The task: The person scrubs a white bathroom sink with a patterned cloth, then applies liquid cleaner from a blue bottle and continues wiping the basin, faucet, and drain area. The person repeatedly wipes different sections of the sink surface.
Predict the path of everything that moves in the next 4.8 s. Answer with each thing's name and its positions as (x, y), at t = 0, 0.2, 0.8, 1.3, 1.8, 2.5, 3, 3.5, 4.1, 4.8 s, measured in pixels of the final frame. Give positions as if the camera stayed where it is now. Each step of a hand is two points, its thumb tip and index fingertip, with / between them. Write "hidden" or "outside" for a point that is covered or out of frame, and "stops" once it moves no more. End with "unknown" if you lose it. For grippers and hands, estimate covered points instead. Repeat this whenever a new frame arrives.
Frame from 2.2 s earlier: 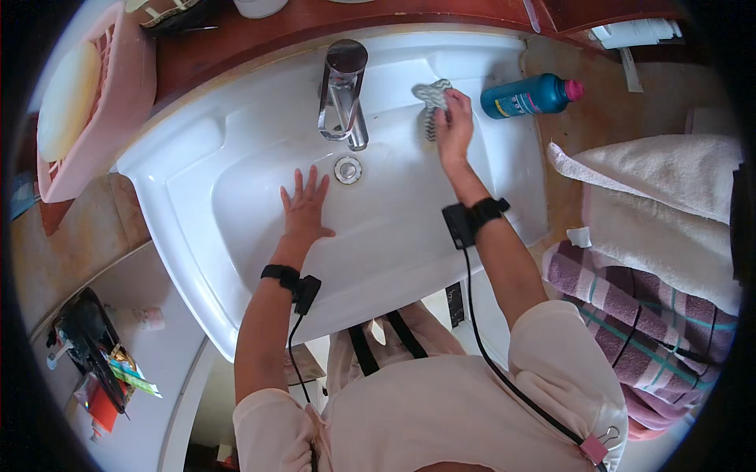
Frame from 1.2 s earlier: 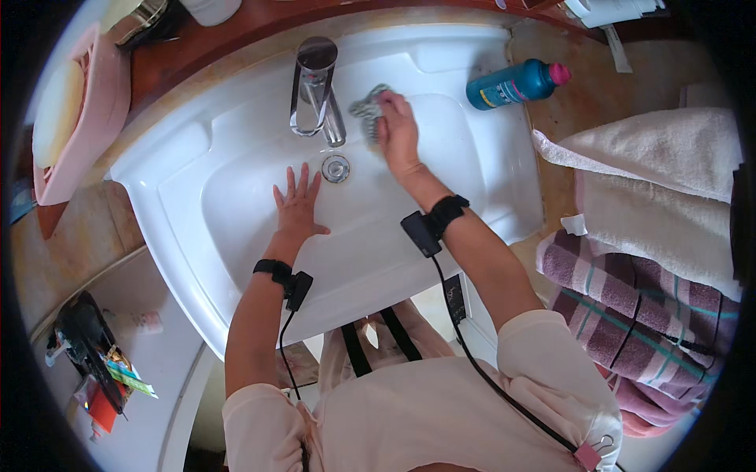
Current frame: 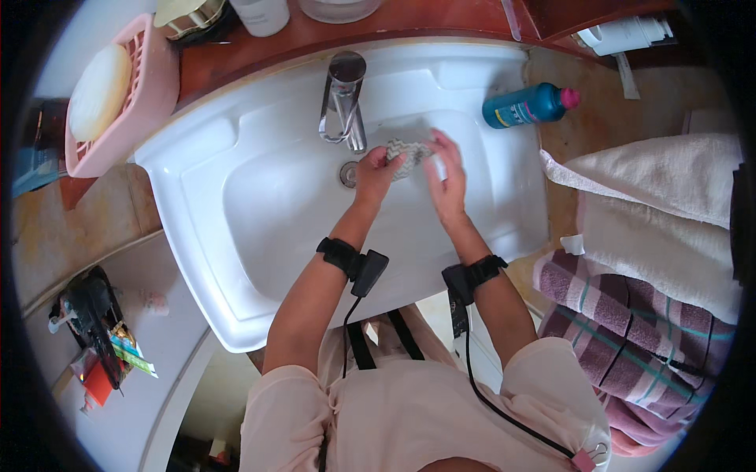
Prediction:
gray zigzag patterned cloth: (406, 156) (410, 173) (412, 134) (371, 146) (345, 168) (418, 124) (413, 151) (429, 129) (429, 151) (435, 139)
left hand: (398, 154)/(396, 154) (401, 146)/(406, 154) (302, 140)/(298, 108) (304, 151)/(311, 105) stops
right hand: (422, 161)/(428, 139) (406, 168)/(407, 141) (424, 118)/(421, 106) (370, 140)/(378, 134) (358, 143)/(364, 136) (428, 117)/(428, 104) (430, 128)/(424, 111) (431, 119)/(428, 121) (430, 123)/(428, 107) (440, 107)/(435, 96)

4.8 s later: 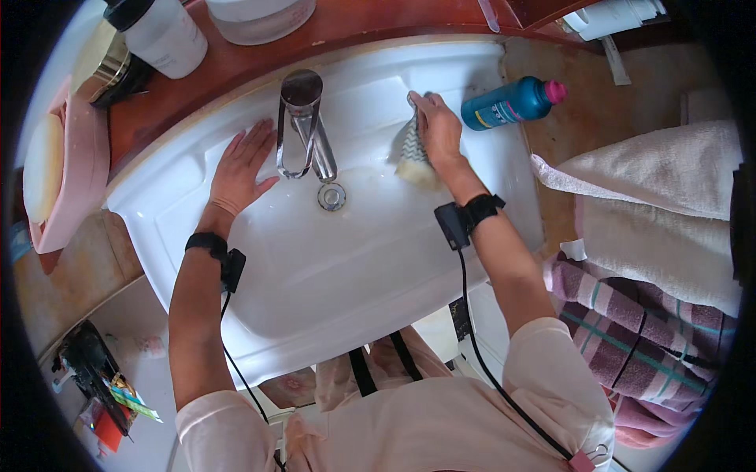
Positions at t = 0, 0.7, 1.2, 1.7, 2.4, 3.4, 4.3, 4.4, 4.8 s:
gray zigzag patterned cloth: (413, 149) (423, 134) (398, 140) (416, 136) (397, 157) (367, 156) (367, 149) (358, 161) (357, 154)
right hand: (416, 114)/(409, 103) (431, 110)/(434, 102) (412, 109)/(416, 102) (426, 103)/(430, 97) (400, 120)/(403, 116) (379, 129)/(378, 123) (381, 123)/(382, 116) (370, 132)/(370, 124) (372, 128)/(372, 123)

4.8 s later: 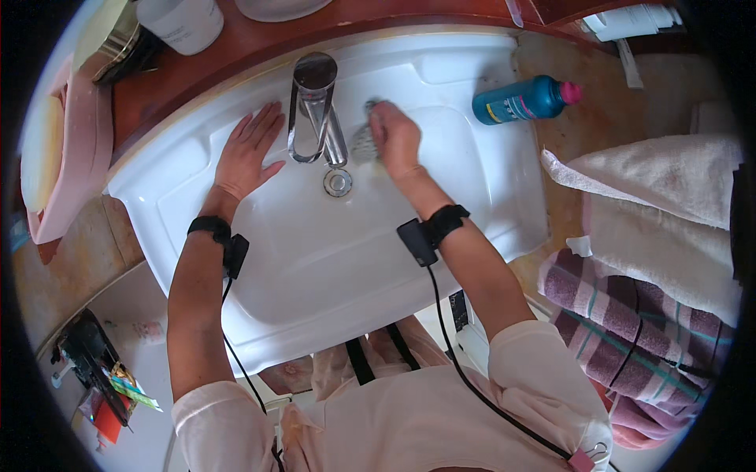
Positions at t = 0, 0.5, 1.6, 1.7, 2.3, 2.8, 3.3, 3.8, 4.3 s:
gray zigzag patterned cloth: (365, 140) (409, 116) (403, 123) (404, 122) (421, 138) (410, 123) (379, 131) (407, 114) (412, 82)
left hand: (278, 162)/(281, 116) (278, 163)/(281, 117) (278, 164)/(281, 116) (278, 164)/(281, 117) (278, 163)/(282, 117) (278, 162)/(281, 117) (282, 154)/(280, 115) (391, 127)/(396, 102) (426, 105)/(424, 76)
right hand: (381, 115)/(381, 110) (418, 89)/(416, 80) (416, 88)/(413, 78) (417, 90)/(415, 81) (426, 105)/(427, 93) (429, 96)/(424, 87) (397, 95)/(389, 90) (417, 79)/(416, 71) (425, 89)/(424, 78)

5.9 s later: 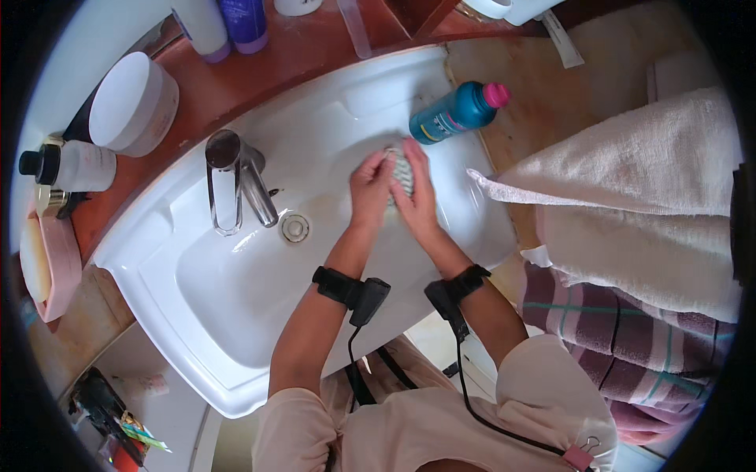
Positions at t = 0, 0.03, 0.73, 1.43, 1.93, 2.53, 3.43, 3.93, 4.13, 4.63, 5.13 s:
gray zigzag patterned cloth: (400, 172) (407, 179) (448, 130) (423, 95) (429, 94) (439, 103) (412, 85) (439, 69) (441, 95) (407, 89) (359, 99)
blue cleaner bottle with pink cap: (456, 113) (456, 113) (413, 160) (233, 276) (140, 314) (123, 293) stops
left hand: (391, 160)/(389, 152) (400, 162)/(399, 154) (416, 179)/(389, 144) (259, 276)/(222, 255) (159, 293)/(144, 299) (134, 273)/(112, 287) (190, 301)/(175, 297) (235, 264)/(223, 255) (235, 260)/(224, 250) (235, 256)/(227, 247) (248, 255)/(240, 247)
right hand: (393, 180)/(404, 146) (401, 184)/(414, 151) (437, 162)/(444, 138) (425, 102)/(427, 83) (425, 97)/(436, 79) (443, 109)/(446, 86) (418, 83)/(418, 61) (440, 70)/(445, 48) (443, 82)/(448, 64) (415, 80)/(410, 61) (373, 99)/(363, 76)

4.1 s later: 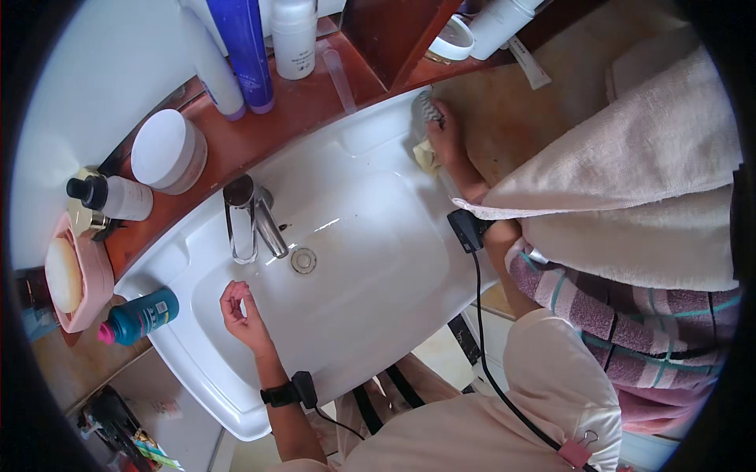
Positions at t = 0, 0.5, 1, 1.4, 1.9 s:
gray zigzag patterned cloth: (428, 126) (393, 125) (351, 139) (409, 113) (420, 117)
left hand: (245, 290)/(234, 282) (245, 287)/(237, 279) (257, 286)/(249, 278) (260, 283)/(252, 275) (264, 290)/(257, 283)
right hand: (428, 114)/(431, 96) (400, 116)/(394, 99) (363, 137)/(352, 117) (409, 102)/(413, 84) (421, 120)/(421, 101)

